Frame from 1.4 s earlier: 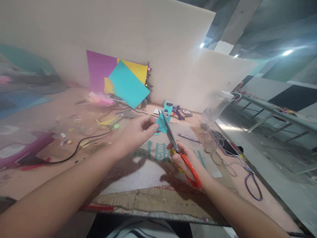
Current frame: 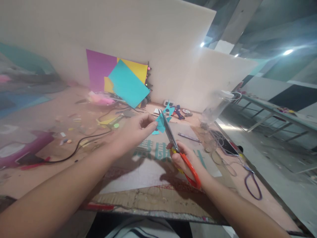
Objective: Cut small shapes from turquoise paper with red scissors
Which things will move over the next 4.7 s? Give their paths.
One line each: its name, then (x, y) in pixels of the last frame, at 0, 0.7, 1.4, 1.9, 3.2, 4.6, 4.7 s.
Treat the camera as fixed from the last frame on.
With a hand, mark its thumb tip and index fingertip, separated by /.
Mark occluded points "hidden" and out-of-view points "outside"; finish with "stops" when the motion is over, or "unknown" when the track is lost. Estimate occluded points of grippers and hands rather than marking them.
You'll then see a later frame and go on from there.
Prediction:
red-handled scissors: (178, 152) (177, 151) (177, 151) (178, 149) (178, 149) (178, 146) (179, 142)
turquoise paper cutout piece: (161, 122) (158, 122) (158, 118) (162, 124) (160, 123) (159, 117) (162, 112)
left hand: (158, 123)/(154, 128) (156, 119)/(151, 125) (162, 122)/(157, 126) (165, 130)/(166, 129) (161, 123)/(156, 129) (164, 120)/(163, 122) (168, 116)/(166, 117)
right hand: (171, 154)/(168, 151) (170, 156)/(167, 152) (172, 154)/(167, 150) (175, 153)/(167, 148) (173, 152)/(168, 150) (172, 147)/(168, 146) (175, 142)/(169, 141)

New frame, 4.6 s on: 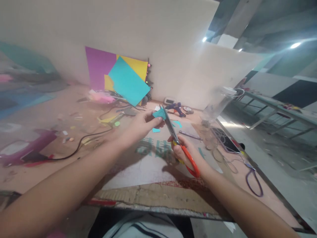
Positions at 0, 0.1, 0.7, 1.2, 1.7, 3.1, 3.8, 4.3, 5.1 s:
red-handled scissors: (178, 143) (179, 140) (184, 130) (182, 133) stops
turquoise paper cutout piece: (160, 114) (162, 110) (169, 103) (167, 109) (166, 111) (169, 109) (168, 109) (168, 109) (171, 111)
left hand: (165, 117)/(164, 119) (169, 113)/(167, 115) (175, 106)/(172, 111) (170, 114)/(169, 116) (168, 115)/(167, 118) (167, 112)/(163, 116) (166, 112)/(162, 116) (167, 112)/(162, 116) (173, 117)/(169, 123)
right hand: (173, 145)/(169, 143) (175, 139)/(170, 139) (186, 129)/(172, 130) (182, 133)/(172, 134) (180, 134)/(173, 135) (177, 135)/(172, 136) (176, 135)/(172, 136) (177, 135)/(172, 136) (181, 135)/(172, 134)

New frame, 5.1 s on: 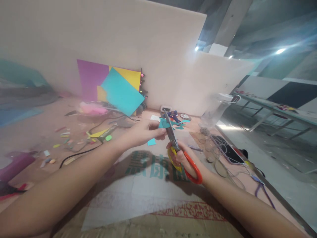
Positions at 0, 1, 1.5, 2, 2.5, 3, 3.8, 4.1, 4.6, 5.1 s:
turquoise paper cutout piece: (164, 124) (165, 123) (164, 122) (164, 123) (163, 123) (161, 123) (159, 122) (159, 119) (162, 122) (163, 122)
left hand: (167, 131)/(163, 137) (168, 128)/(164, 135) (166, 127)/(163, 134) (164, 126)/(162, 132) (163, 124)/(160, 132) (160, 123)/(157, 129) (161, 120)/(156, 127) (163, 122)/(159, 125) (165, 125)/(159, 129) (166, 125)/(160, 130)

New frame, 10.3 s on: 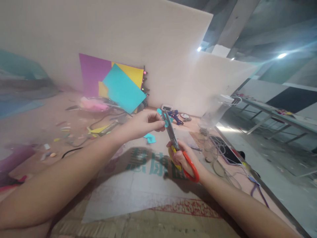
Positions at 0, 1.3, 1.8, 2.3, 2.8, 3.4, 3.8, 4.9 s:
red-handled scissors: (178, 149) (185, 156) (184, 158) (185, 157) (185, 156) (184, 144) (185, 150) (188, 146)
turquoise paper cutout piece: (164, 117) (150, 150) hidden hidden hidden hidden hidden hidden
small turquoise paper square: (152, 139) (152, 139) (152, 139) (152, 138) (152, 138) (162, 146) (166, 153) (173, 147)
right hand: (175, 151)/(168, 148) (183, 159)/(186, 154) (183, 159)/(185, 153) (183, 160)/(185, 154) (183, 159)/(186, 154) (170, 146)/(174, 136) (172, 155)/(175, 144) (177, 149)/(181, 140)

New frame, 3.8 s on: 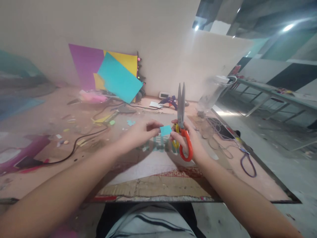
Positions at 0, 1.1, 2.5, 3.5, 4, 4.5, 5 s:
red-handled scissors: (182, 127) (185, 125) (174, 137) stops
small turquoise paper square: (165, 131) (172, 126) (156, 111) (159, 113) stops
left hand: (161, 131)/(164, 129) (136, 112)/(140, 108) (153, 111)/(150, 116) (157, 115)/(152, 120) stops
right hand: (170, 132)/(173, 123) (175, 128)/(178, 120) (167, 141)/(165, 136) stops

